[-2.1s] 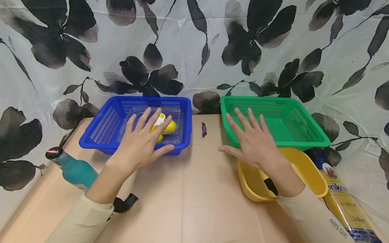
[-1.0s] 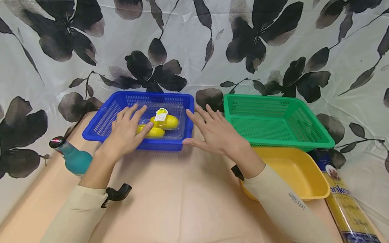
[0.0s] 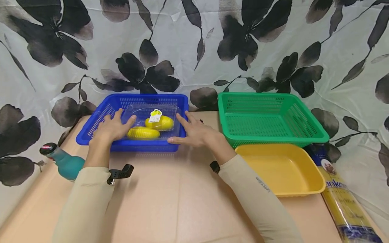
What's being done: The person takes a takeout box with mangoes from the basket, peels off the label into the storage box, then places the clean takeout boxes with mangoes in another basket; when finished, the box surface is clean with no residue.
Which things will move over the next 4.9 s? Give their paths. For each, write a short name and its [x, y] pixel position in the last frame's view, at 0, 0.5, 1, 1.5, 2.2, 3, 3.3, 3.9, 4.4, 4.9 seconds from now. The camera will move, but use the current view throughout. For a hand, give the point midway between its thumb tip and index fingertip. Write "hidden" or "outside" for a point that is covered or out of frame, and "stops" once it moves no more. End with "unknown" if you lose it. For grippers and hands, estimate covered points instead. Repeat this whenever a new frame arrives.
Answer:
clear plastic takeout box with mangoes: [151, 122] [149, 120] [144, 117] [140, 115] [132, 100] [148, 121] [159, 131] [181, 155] [191, 171] [193, 177]
white and yellow sticker label: [156, 116] [156, 114] [155, 115] [152, 113] [151, 99] [166, 116] [176, 126] [192, 143] [198, 160] [200, 166]
left hand: [125, 111] [128, 104] [126, 96] [120, 94] [108, 82] [123, 104] [128, 114] [147, 151] [155, 172] [160, 179]
right hand: [171, 126] [171, 123] [171, 123] [170, 122] [172, 119] [192, 141] [207, 149] [229, 161] [238, 176] [233, 183]

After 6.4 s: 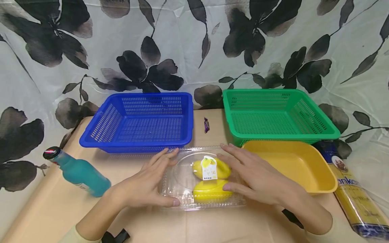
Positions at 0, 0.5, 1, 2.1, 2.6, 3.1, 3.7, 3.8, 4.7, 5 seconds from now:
white and yellow sticker label: [209, 168] [209, 168] [207, 171] [206, 162] [206, 159] [211, 158] [235, 154] [241, 153] [265, 150] [269, 154]
left hand: [177, 176] [180, 183] [180, 184] [182, 183] [177, 176] stops
right hand: [219, 172] [204, 173] [205, 178] [209, 171] [211, 166] [218, 159] [243, 155] [246, 153] [268, 148] [269, 154]

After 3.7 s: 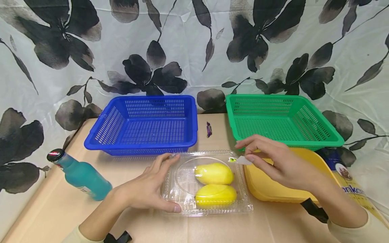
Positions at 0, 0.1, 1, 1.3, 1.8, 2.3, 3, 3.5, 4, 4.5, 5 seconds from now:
white and yellow sticker label: [239, 160] [245, 159] [270, 156] [274, 161] [272, 161] [279, 172] [279, 181] stops
right hand: [247, 161] [250, 159] [272, 154] [273, 160] [271, 161] [276, 173] [281, 177] [268, 168] [252, 170] [241, 176] [236, 182]

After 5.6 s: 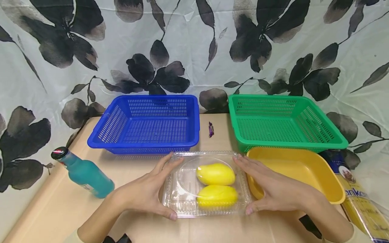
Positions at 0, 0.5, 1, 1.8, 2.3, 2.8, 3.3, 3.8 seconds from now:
clear plastic takeout box with mangoes: [207, 184] [213, 182] [224, 168] [250, 137] [271, 122] [276, 117] [281, 117] [275, 127]
left hand: [179, 187] [182, 186] [190, 170] [217, 139] [240, 124] [249, 114] [259, 116] [256, 126]
right hand: [239, 184] [248, 183] [264, 170] [291, 144] [309, 129] [309, 118] [310, 114] [300, 125]

